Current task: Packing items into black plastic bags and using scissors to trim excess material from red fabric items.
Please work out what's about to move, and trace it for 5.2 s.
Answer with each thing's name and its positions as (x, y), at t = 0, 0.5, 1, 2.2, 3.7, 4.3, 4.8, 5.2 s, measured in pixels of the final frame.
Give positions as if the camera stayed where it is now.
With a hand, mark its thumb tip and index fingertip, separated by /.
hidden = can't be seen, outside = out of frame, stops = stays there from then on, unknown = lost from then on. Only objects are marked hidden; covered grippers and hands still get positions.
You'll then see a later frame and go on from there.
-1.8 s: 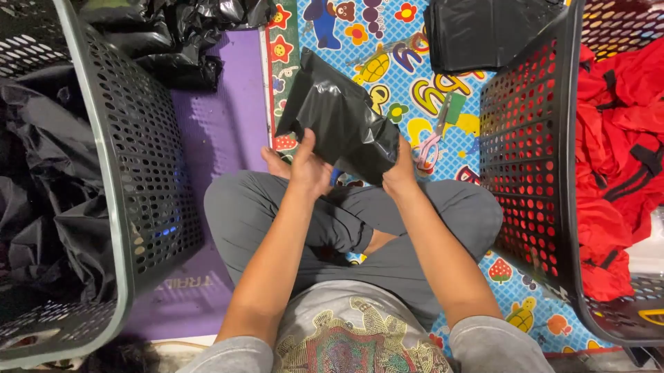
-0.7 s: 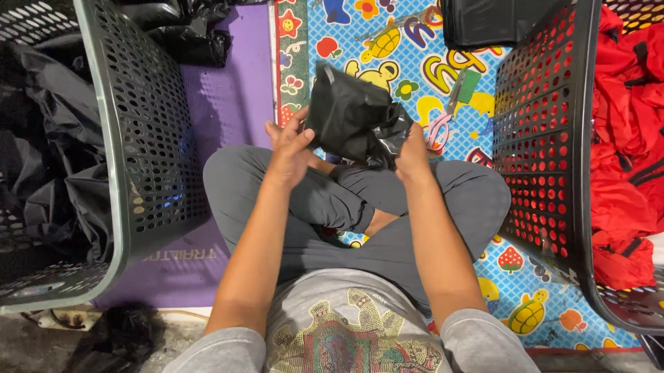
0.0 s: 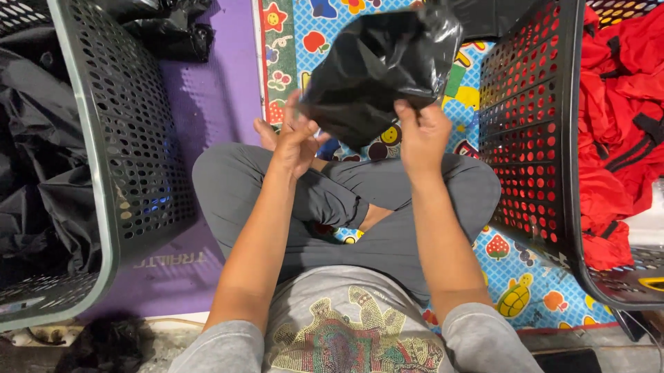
black plastic bag package: (376, 75) (366, 88) (342, 65) (320, 52) (322, 71) (331, 62) (328, 66) (329, 67)
left hand: (318, 123)/(298, 92) (339, 118)/(334, 107) (322, 68)/(321, 69) (303, 49)/(303, 58) (290, 50)/(292, 56) (333, 91)/(328, 69) (336, 107)/(329, 78) (334, 104)/(328, 79)
right hand: (400, 104)/(396, 104) (411, 80)/(406, 88) (349, 115)/(364, 80) (348, 84)/(366, 74) (311, 117)/(301, 86) (333, 96)/(331, 75) stops

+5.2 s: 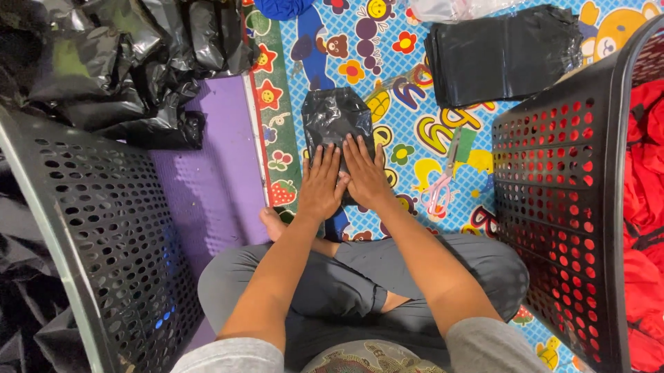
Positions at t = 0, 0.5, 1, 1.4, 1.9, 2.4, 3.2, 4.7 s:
left hand: (348, 177)/(338, 150) (342, 178)/(338, 153) (334, 176)/(330, 148) (333, 176)/(329, 147) (335, 176)/(328, 147) (344, 199)/(335, 159) (342, 191)/(336, 158) (343, 212)/(341, 167)
right hand: (342, 170)/(344, 142) (336, 172)/(338, 146) (337, 175)/(338, 148) (337, 173)/(338, 146) (339, 172)/(338, 147) (341, 171)/(340, 146) (341, 189)/(343, 159) (342, 208)/(347, 162)

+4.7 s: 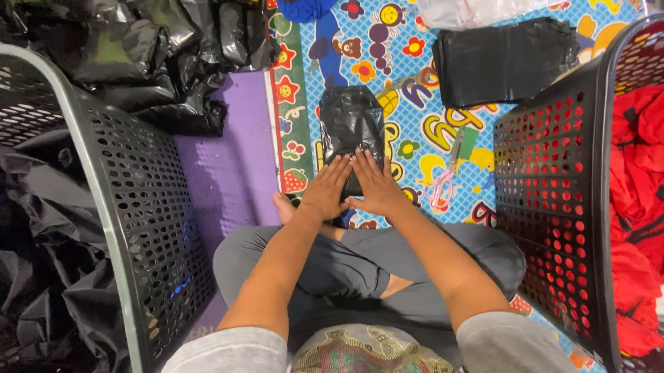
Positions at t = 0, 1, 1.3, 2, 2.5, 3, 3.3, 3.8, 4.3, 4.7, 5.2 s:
black plastic bag package: (352, 135) (359, 128) (357, 131) (351, 127) (345, 124) (345, 123) (344, 125) (343, 125) (337, 130) (341, 128) (335, 130)
left hand: (349, 205)/(349, 162) (345, 142)/(337, 130) (336, 132)/(332, 126) (331, 122)/(319, 113) (329, 119)/(318, 112) (336, 124)/(328, 101) (337, 126)/(328, 104) (336, 126)/(327, 103) (334, 126)/(327, 103) (336, 125)/(328, 102) (316, 133)/(293, 127)
right hand: (348, 201)/(355, 159) (380, 150)/(384, 144) (377, 134)/(385, 135) (368, 127)/(380, 129) (340, 148)/(344, 125) (341, 148)/(344, 124) (342, 149)/(344, 124) (343, 140)/(343, 124) (338, 115)/(339, 95) stops

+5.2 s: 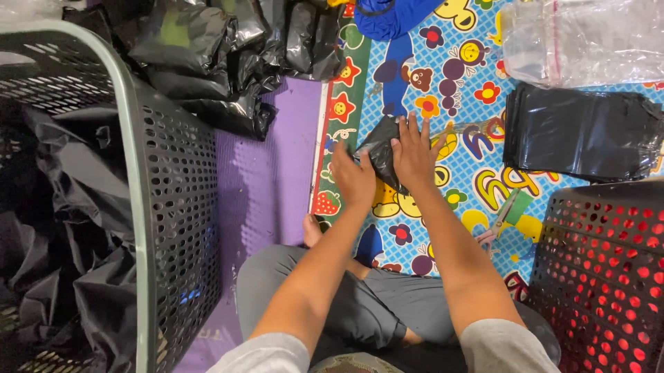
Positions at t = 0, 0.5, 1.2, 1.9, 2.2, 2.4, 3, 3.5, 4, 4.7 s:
black plastic bag package: (384, 151) (389, 155) (391, 159) outside (175, 22) (190, 9) (201, 10) (233, 6) stops
left hand: (364, 152)/(342, 140) (386, 171)/(359, 163) (390, 176)/(374, 150) outside/(147, 8) (177, 45)/(159, 43) (165, 13)/(117, 18) (198, 15)/outside (390, 211)/(382, 175) (408, 304)/(408, 278) (450, 367)/(469, 315)
right hand: (395, 137)/(402, 118) (400, 145)/(422, 139) (411, 150)/(417, 149) (405, 188)/(420, 171) (409, 187)/(425, 168) (407, 188)/(424, 170) (409, 187)/(426, 172) (407, 216)/(424, 190) (412, 306)/(420, 299) outside

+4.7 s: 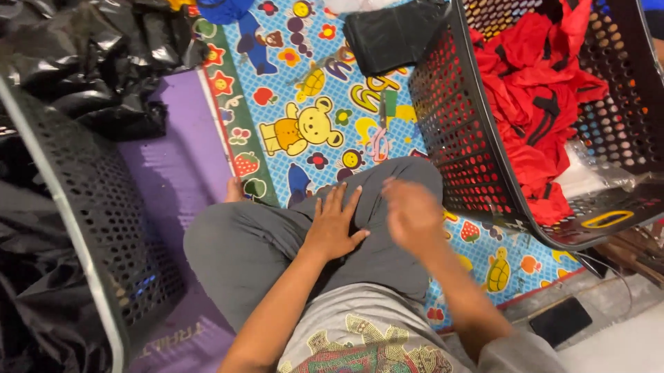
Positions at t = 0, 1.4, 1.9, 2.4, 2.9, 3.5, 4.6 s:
red fabric item with black trim: hidden (514, 100) (516, 89) (501, 67) (475, 31) (358, 85) (202, 148)
red fabric item with black trim: hidden hidden hidden hidden hidden (468, 76) (542, 51)
left hand: (364, 231)/(358, 186) (357, 223)/(348, 180) (356, 222)/(346, 178) (359, 215)/(349, 174) (356, 205)/(340, 166) (319, 119)/(309, 94) (170, 148)/(189, 131)
right hand: (392, 202)/(386, 187) (504, 111)/(511, 101) (554, 82)/(547, 82) unknown

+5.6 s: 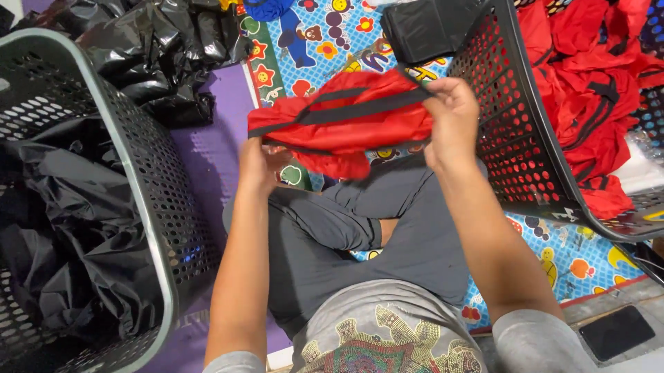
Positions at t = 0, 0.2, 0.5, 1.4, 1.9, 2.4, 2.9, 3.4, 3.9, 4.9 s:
red fabric item with black trim: (340, 122) (340, 119) (347, 105) (296, 92) (312, 79) (305, 70) (305, 72) (325, 84) (320, 90) (306, 66)
left hand: (260, 116)/(271, 125) (265, 129)/(265, 129) (283, 127)/(272, 101) (255, 63)/(229, 64) (307, 84)/(306, 81) (323, 94)/(297, 72) (247, 67)/(246, 67) (276, 79)/(281, 80) (260, 78)/(261, 85) (261, 61)/(269, 73)
right hand: (425, 101)/(428, 84) (445, 93)/(441, 74) (425, 94)/(437, 62) (328, 82)/(329, 82) (359, 65)/(350, 59) (326, 87)/(334, 82) (371, 45)/(371, 51) (385, 53)/(381, 57) (386, 54)/(385, 59) (357, 68)/(360, 80)

